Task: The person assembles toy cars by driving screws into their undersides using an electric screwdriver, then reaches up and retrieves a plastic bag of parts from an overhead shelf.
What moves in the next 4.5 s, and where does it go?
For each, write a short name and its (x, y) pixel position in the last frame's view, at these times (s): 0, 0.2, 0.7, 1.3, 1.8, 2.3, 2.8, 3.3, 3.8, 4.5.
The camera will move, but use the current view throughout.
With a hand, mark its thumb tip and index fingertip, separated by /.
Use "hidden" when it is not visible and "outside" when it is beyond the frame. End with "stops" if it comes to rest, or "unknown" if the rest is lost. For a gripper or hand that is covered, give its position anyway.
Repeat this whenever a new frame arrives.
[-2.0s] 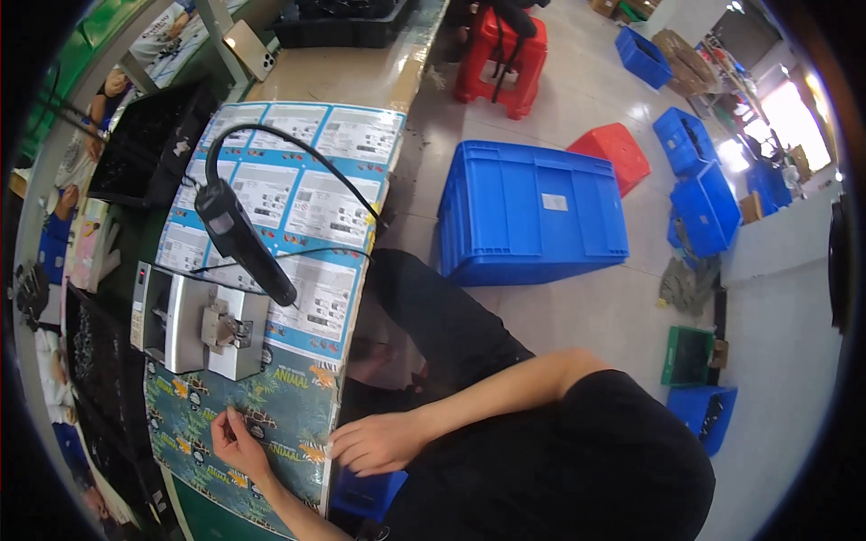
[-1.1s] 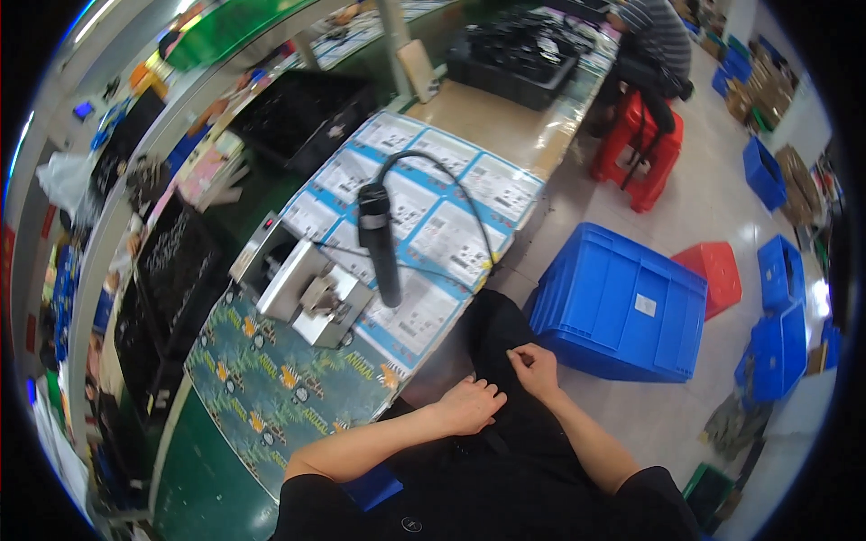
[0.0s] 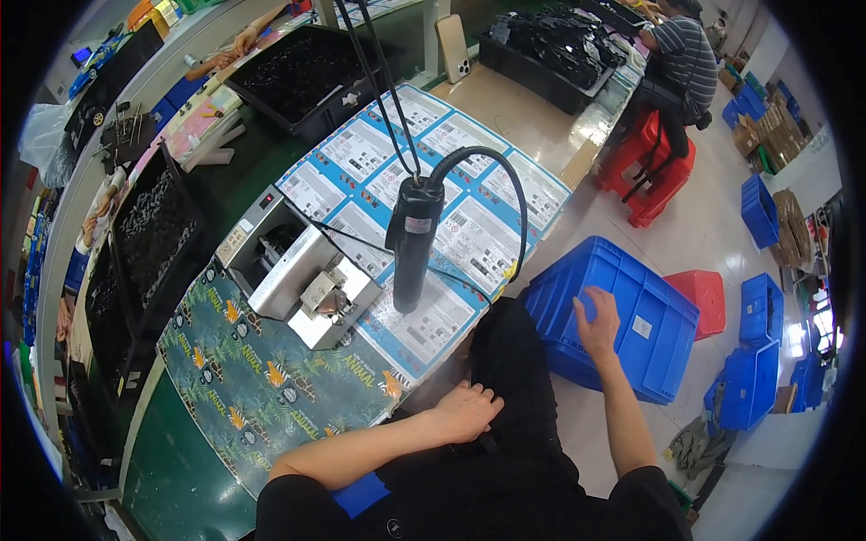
left hand: (485, 427)/(496, 403) (488, 425)/(496, 401) (491, 421)/(498, 405) (511, 414)/(508, 408) (508, 419)/(507, 413) (511, 422)/(510, 410) (521, 435)/(532, 414) unknown
right hand: (583, 299)/(587, 295) (583, 237)/(587, 226) (322, 178)/(331, 166) (336, 168)/(348, 168) (318, 172)/(336, 173) (385, 157)/(400, 164) (440, 189)/(459, 193) (438, 183)/(457, 186) (445, 181)/(466, 186) (429, 305)/(427, 307)

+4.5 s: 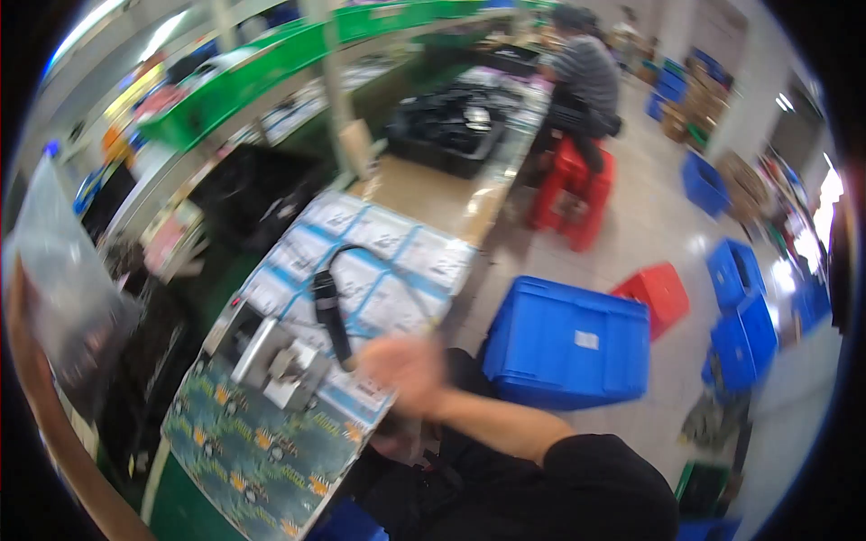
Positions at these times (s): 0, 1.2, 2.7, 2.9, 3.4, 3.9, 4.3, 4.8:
clear plastic bag of small black parts: hidden (279, 260) (279, 265) (280, 263) (281, 265) (285, 261) (301, 254) (301, 240)
right hand: (371, 359)/(372, 361) (303, 267)/(315, 235) (289, 244)/(301, 228) (294, 242)/(304, 224) (294, 246)/(306, 225) (310, 244)/(323, 231) (353, 250)/(352, 237) (343, 260)/(306, 250)

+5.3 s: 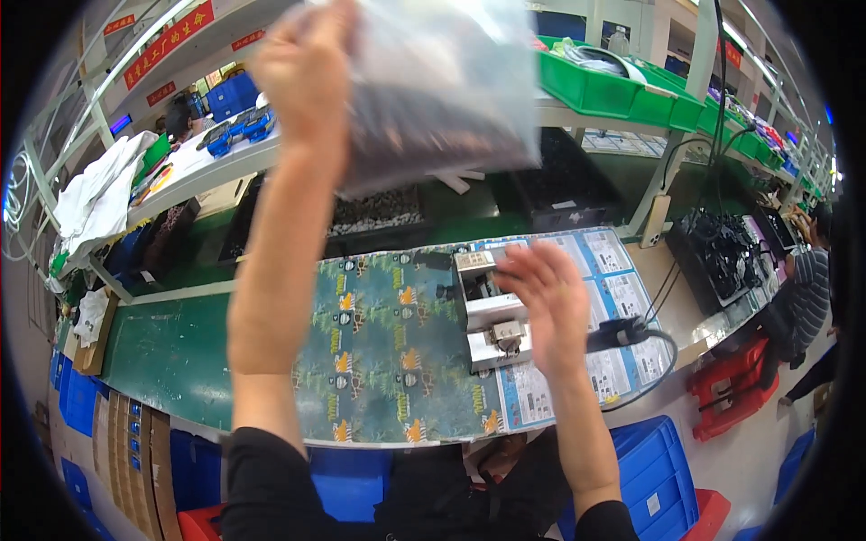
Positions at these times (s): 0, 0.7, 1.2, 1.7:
clear plastic bag of small black parts: (433, 92) (373, 50) outside outside
left hand: (344, 2)/(357, 15) (360, 14)/(350, 23) outside (398, 323)/(408, 295)
right hand: (555, 280)/(535, 240) (653, 376)/(640, 377) (680, 260)/(677, 257) (682, 355)/(676, 360)

